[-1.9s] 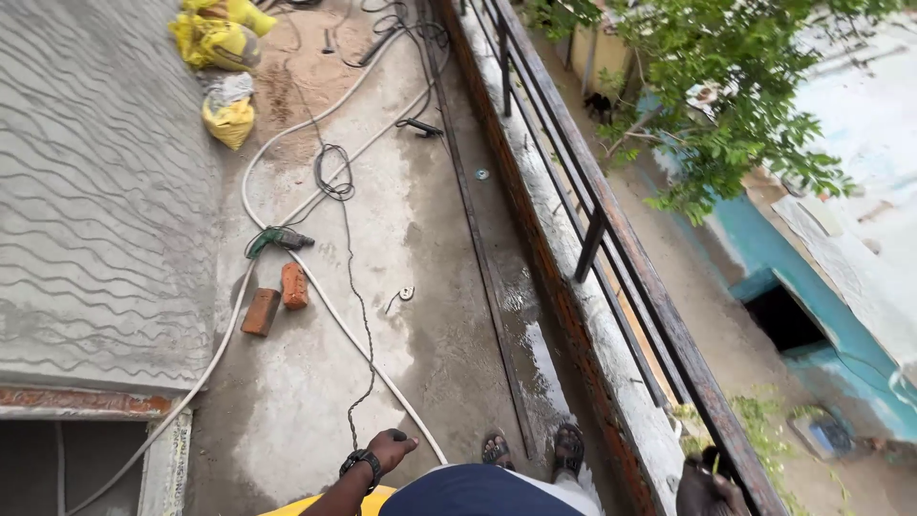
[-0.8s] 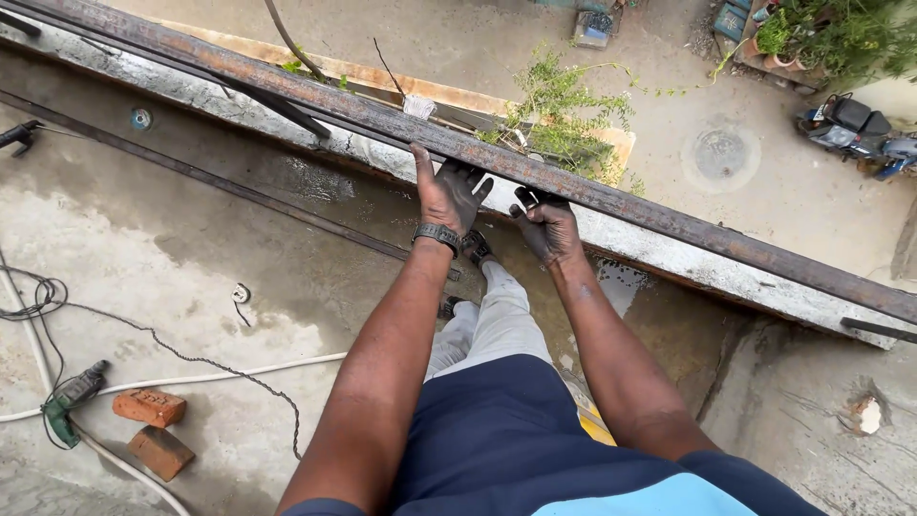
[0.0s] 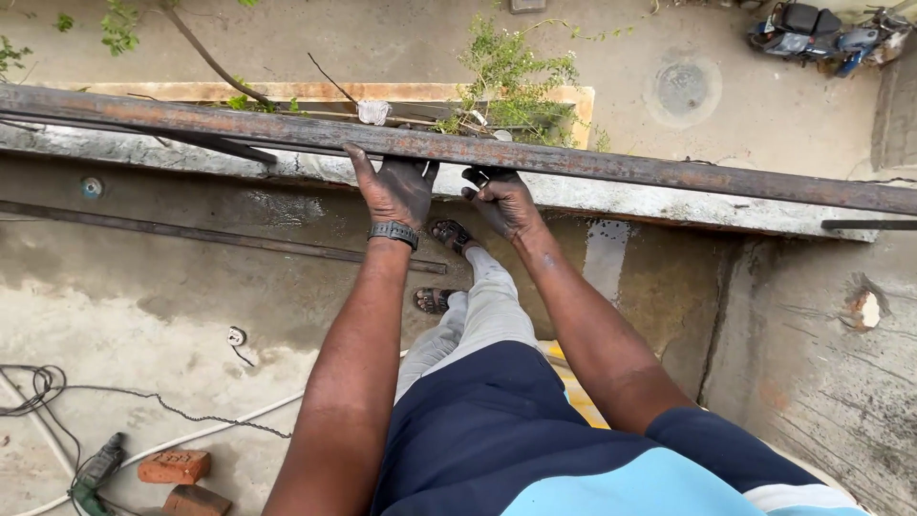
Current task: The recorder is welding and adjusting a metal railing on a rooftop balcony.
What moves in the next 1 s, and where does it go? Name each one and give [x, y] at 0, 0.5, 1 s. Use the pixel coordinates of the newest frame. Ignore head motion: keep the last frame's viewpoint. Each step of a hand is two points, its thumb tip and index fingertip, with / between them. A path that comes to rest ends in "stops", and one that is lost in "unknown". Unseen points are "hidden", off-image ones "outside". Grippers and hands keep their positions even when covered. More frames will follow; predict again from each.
left hand: [343, 150]/[396, 125] [367, 222]/[399, 218] [364, 403]/[372, 415]
right hand: [481, 193]/[477, 171] [492, 184]/[489, 163] [488, 164]/[484, 144]

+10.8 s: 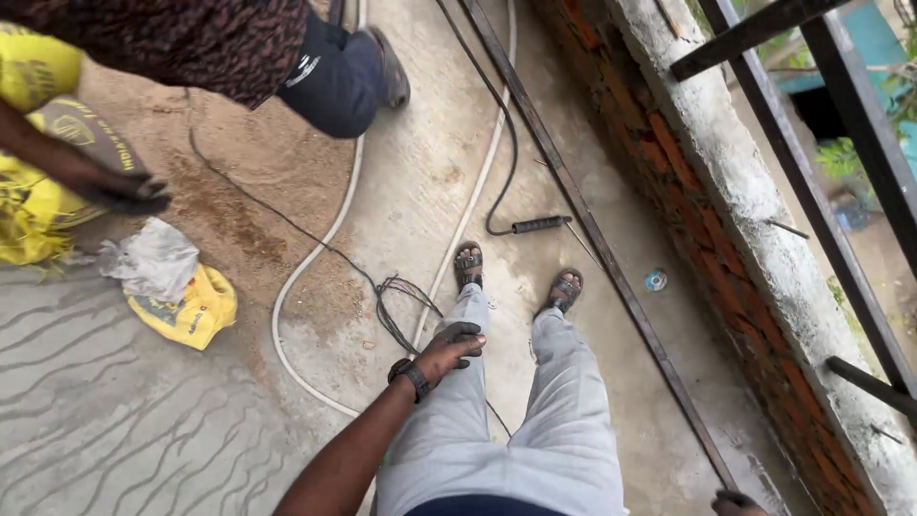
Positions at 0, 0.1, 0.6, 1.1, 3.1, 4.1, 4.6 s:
black welding electrode holder with cable: [539, 224] [539, 224] [598, 229] [563, 93] outside outside [416, 78]
short dark square metal tube: hidden hidden hidden hidden [446, 31] [416, 44] [485, 82]
left hand: [478, 333]/[475, 328] [508, 365]/[505, 356] [595, 401]/[573, 390] [592, 349]/[573, 339] [438, 93]/[394, 91] [427, 87]/[408, 91] [499, 149]/[472, 148]
right hand: [702, 497]/[706, 484] [677, 475]/[681, 465] [577, 290]/[570, 299] [605, 270]/[608, 257] [551, 7]/outside [505, 108]/[522, 87] [474, 108]/[478, 120]

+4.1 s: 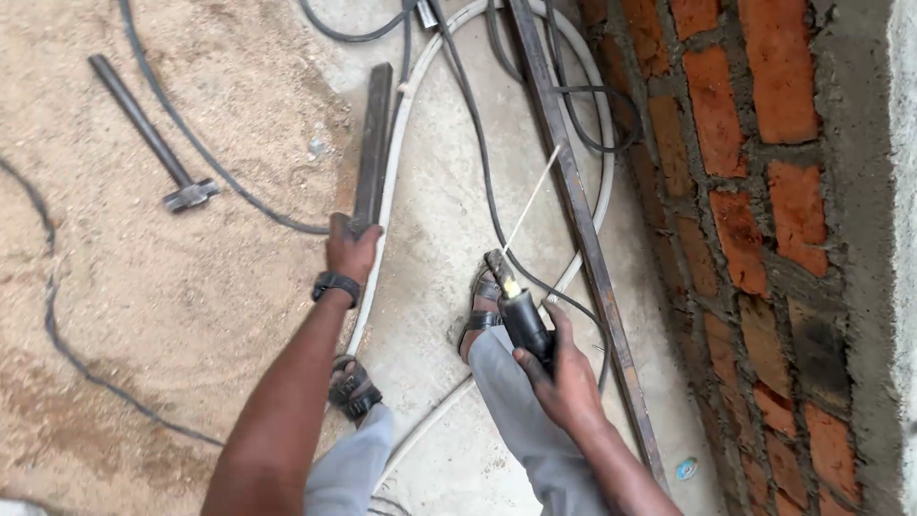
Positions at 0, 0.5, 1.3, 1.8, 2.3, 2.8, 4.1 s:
black welding electrode holder with cable: [524, 322] [433, 453] [467, 480] [403, 506] [451, 510] outside outside
short dark square metal tube: [372, 151] [491, 304] [554, 381] [514, 331] [546, 335] [536, 368] [630, 405]
long white hose: [444, 406] [444, 406] [293, 335] [309, 320] [171, 415] [172, 457] [312, 457]
left hand: [378, 232]/[345, 222] [507, 477]/[452, 434] [321, 409]/[285, 390] [311, 359]/[296, 343] [166, 480]/[143, 479] outside/[138, 515] outside
right hand: [517, 363]/[547, 323] [472, 378]/[469, 376] [484, 473]/[503, 423] [451, 463]/[469, 439] [478, 455]/[494, 435] [472, 472]/[486, 453] outside

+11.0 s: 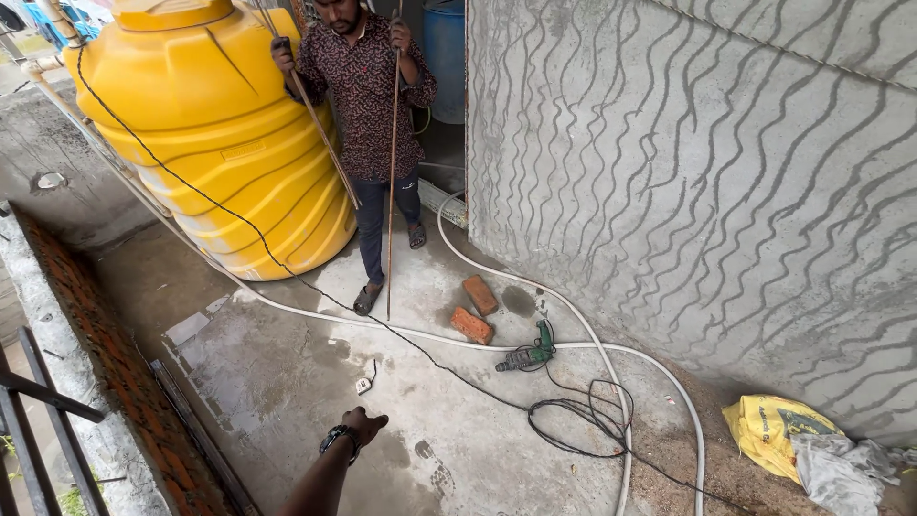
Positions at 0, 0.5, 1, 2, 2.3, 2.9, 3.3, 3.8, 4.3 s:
short dark square metal tube: hidden hidden outside outside outside outside outside [262, 494] outside
left hand: [388, 418]/[362, 413] [394, 417]/[361, 409] [404, 348]/[376, 340] outside outside outside outside outside outside

